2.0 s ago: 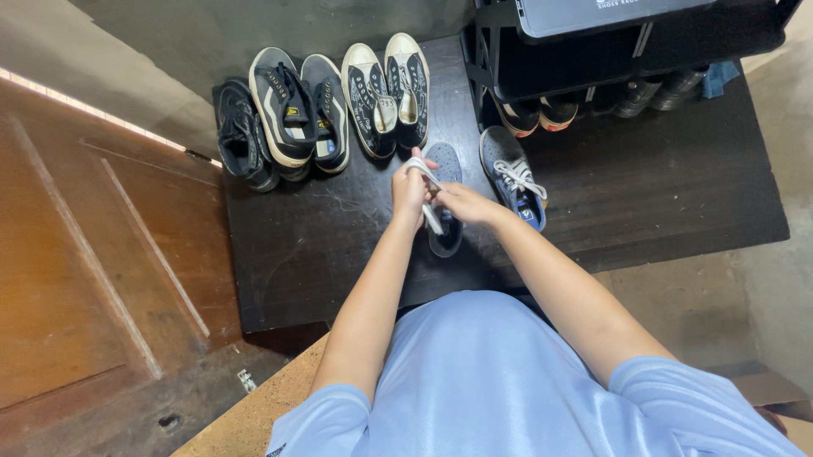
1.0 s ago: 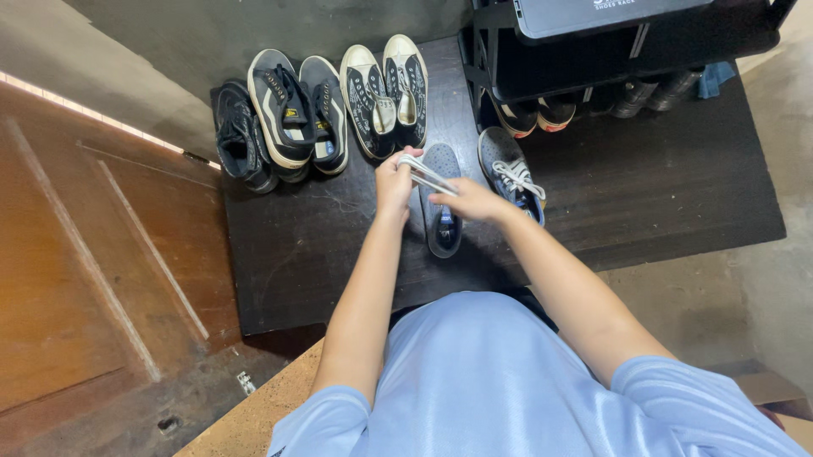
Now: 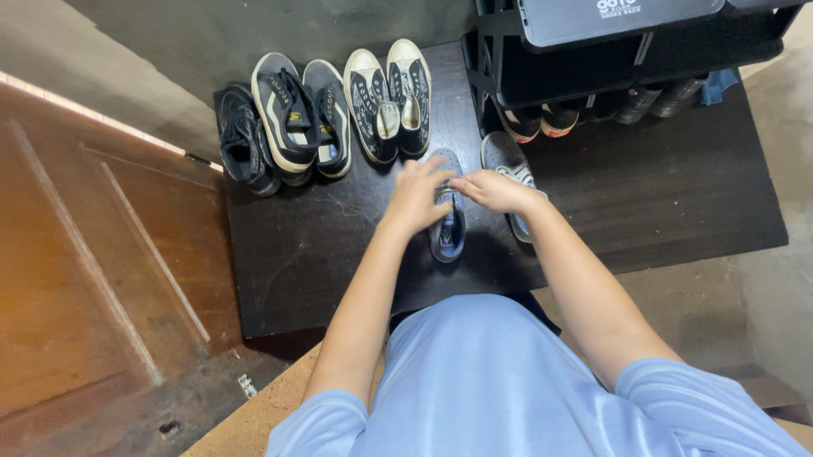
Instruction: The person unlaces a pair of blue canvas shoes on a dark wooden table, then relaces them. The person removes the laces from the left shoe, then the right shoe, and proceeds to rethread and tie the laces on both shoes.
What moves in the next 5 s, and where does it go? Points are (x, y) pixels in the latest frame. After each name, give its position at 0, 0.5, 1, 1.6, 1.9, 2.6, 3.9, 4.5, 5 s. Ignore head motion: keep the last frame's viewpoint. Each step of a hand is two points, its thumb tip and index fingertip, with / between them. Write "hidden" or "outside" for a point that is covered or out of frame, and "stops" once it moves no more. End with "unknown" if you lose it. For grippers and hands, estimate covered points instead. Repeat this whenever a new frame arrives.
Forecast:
left hand: (445, 205)/(449, 178) (454, 189)/(455, 181) (454, 186)/(459, 185) (453, 185)/(450, 179) (451, 183)/(449, 181) (452, 214)/(460, 193) (446, 205)/(436, 189) stops
right hand: (453, 183)/(462, 195) (464, 204)/(461, 183) (446, 221)/(438, 171) (444, 210)/(449, 200) (445, 193)/(442, 189) (446, 219)/(440, 217) (453, 185)/(457, 189) (447, 185)/(458, 183) (447, 190)/(457, 195)

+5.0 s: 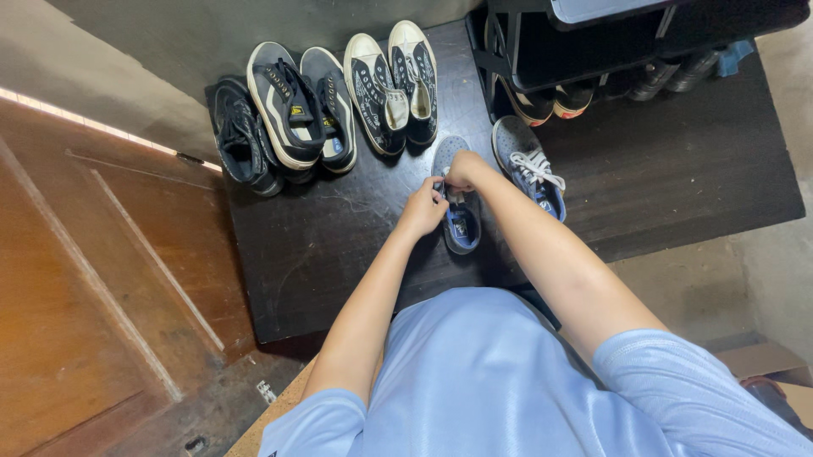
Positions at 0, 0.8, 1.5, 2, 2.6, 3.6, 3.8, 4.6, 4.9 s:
blue canvas shoe: (457, 198) (456, 198) (456, 197) (455, 195) (454, 196) (404, 215) (402, 209) stops
blue canvas shoe: (528, 170) (528, 170) (528, 170) (528, 170) (528, 170) (528, 170) (528, 170) (551, 180) (531, 184)
white shoelace: (446, 175) (446, 175) (447, 173) (398, 201) stops
white shoelace: (535, 170) (535, 170) (535, 170) (535, 170) (535, 170) (535, 170) (535, 170) (583, 177) (565, 177)
left hand: (445, 202)/(441, 178) (452, 205)/(449, 203) (455, 209)/(456, 203) (461, 219)/(457, 201) (460, 218)/(434, 192) (404, 234)/(390, 225) (423, 221)/(409, 207) (518, 193)/(516, 183) (497, 190)/(488, 187)
right hand: (447, 183)/(458, 188) (442, 188)/(457, 181) (446, 174)/(457, 180) (461, 193)/(473, 176) (464, 203)/(474, 186) (415, 224)/(423, 211) (445, 211)/(446, 192) (527, 199)/(530, 176) (505, 204)/(514, 173)

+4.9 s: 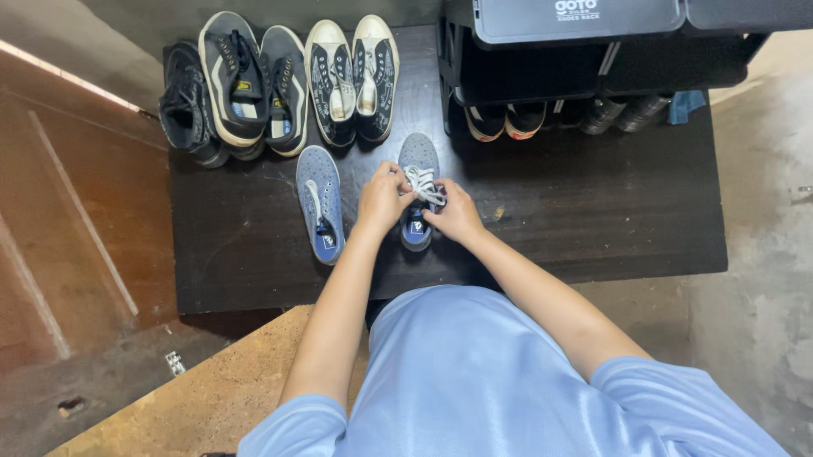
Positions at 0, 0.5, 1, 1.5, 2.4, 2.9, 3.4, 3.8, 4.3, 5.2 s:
white shoelace: (423, 185) (383, 177) (394, 182) (401, 182) (403, 188) (401, 185) (398, 186) (389, 186) (385, 184) (422, 181)
left hand: (413, 196)/(405, 192) (361, 179)/(354, 156) (395, 194)/(391, 192) (402, 201)/(393, 188) (356, 188)/(357, 186) (371, 175)/(341, 162) (393, 211)/(382, 195) (398, 211)/(391, 211) (393, 208)/(385, 209) (392, 213)/(383, 213)
right hand: (424, 212)/(435, 181) (409, 209)/(415, 187) (407, 212)/(416, 214) (452, 181)/(462, 163) (492, 166)/(505, 175) (458, 180)/(473, 159) (432, 210)/(446, 194) (410, 213)/(408, 202) (434, 184)/(438, 165) (514, 176)/(520, 186)

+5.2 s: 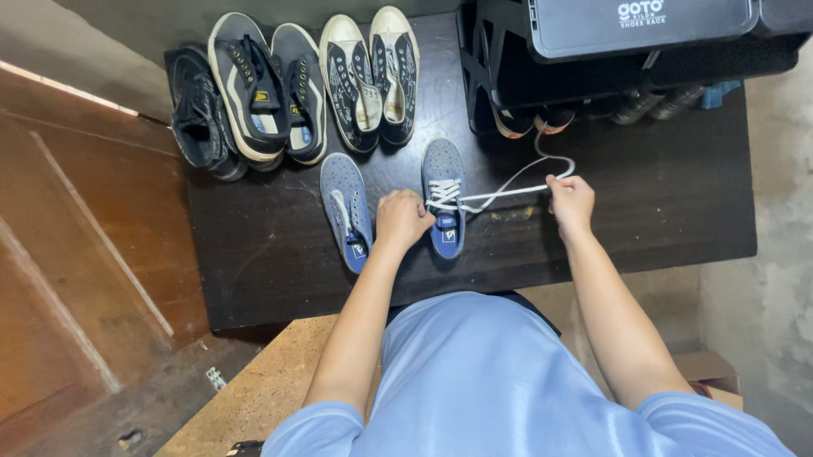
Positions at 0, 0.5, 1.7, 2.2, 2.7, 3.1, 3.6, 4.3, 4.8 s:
white shoelace: (476, 196) (476, 195) (451, 189) (446, 185) (454, 186) (447, 184) (460, 188) (473, 191) (491, 182)
left hand: (428, 216)/(419, 217) (455, 207)/(454, 196) (368, 151)/(365, 154) (415, 190)/(407, 175) (417, 197)/(411, 199) (420, 195)/(414, 197) (418, 197)/(413, 200) (418, 198)/(410, 195) (450, 197)/(449, 191)
right hand: (551, 175)/(556, 185) (459, 220)/(475, 212) (465, 214)/(475, 213) (442, 207)/(445, 197) (479, 176)/(484, 178) (430, 197)/(437, 191) (484, 169)/(501, 147) (520, 147)/(537, 148) (454, 206)/(469, 201)

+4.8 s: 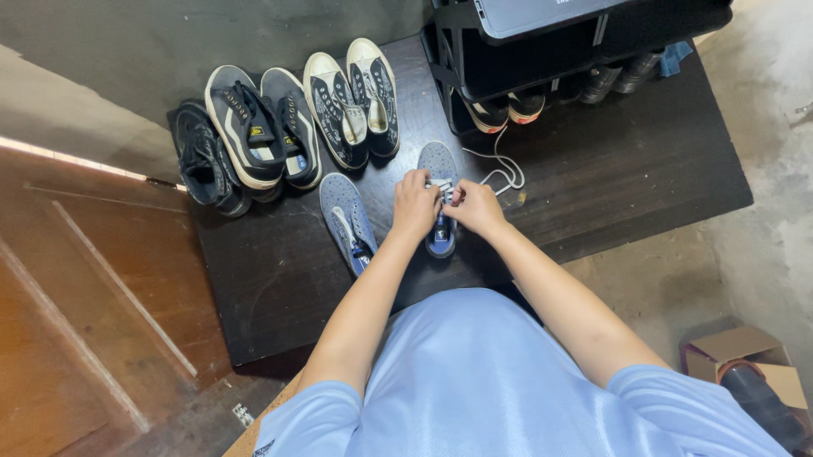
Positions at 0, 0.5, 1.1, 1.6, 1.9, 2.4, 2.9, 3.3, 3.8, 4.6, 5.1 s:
white shoelace: (475, 180) (449, 189) (435, 185) (449, 183) (436, 186) (427, 187) (431, 186) (429, 189) (434, 190) (444, 182) (475, 173)
left hand: (439, 202)/(437, 196) (432, 203)/(427, 188) (371, 159)/(371, 158) (446, 199)/(442, 194) (391, 156)/(396, 166) (415, 201)/(397, 187) (417, 201)/(408, 204) stops
right hand: (444, 208)/(457, 202) (451, 205)/(460, 198) (454, 206)/(462, 198) (452, 207)/(461, 185) (456, 208)/(463, 186) (441, 204)/(439, 187) (437, 185)/(442, 181) (431, 202)/(431, 189) (467, 211)/(463, 206) (463, 169)/(470, 176) (544, 101)/(536, 125)

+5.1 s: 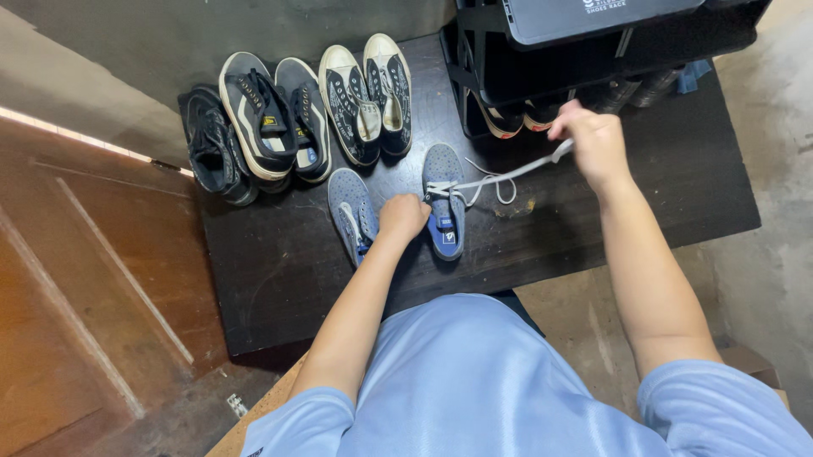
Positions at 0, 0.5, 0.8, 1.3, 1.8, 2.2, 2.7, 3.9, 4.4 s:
white shoelace: (488, 182) (473, 190) (491, 186) (477, 186) (450, 191) (456, 192) stops
left hand: (423, 205)/(415, 209) (440, 204)/(439, 195) (444, 198)/(440, 195) (432, 199)/(422, 185) (399, 171)/(389, 167) (448, 205)/(444, 200) (434, 183)/(425, 172) (439, 214)/(409, 210) (432, 207)/(397, 207)
right hand: (563, 114)/(554, 138) (474, 197)/(488, 190) (447, 211)/(456, 194) (461, 208)/(464, 196) (458, 210)/(460, 202) (456, 213)/(462, 192) (457, 211)/(465, 192) (436, 204)/(438, 199) (459, 179)/(464, 174)

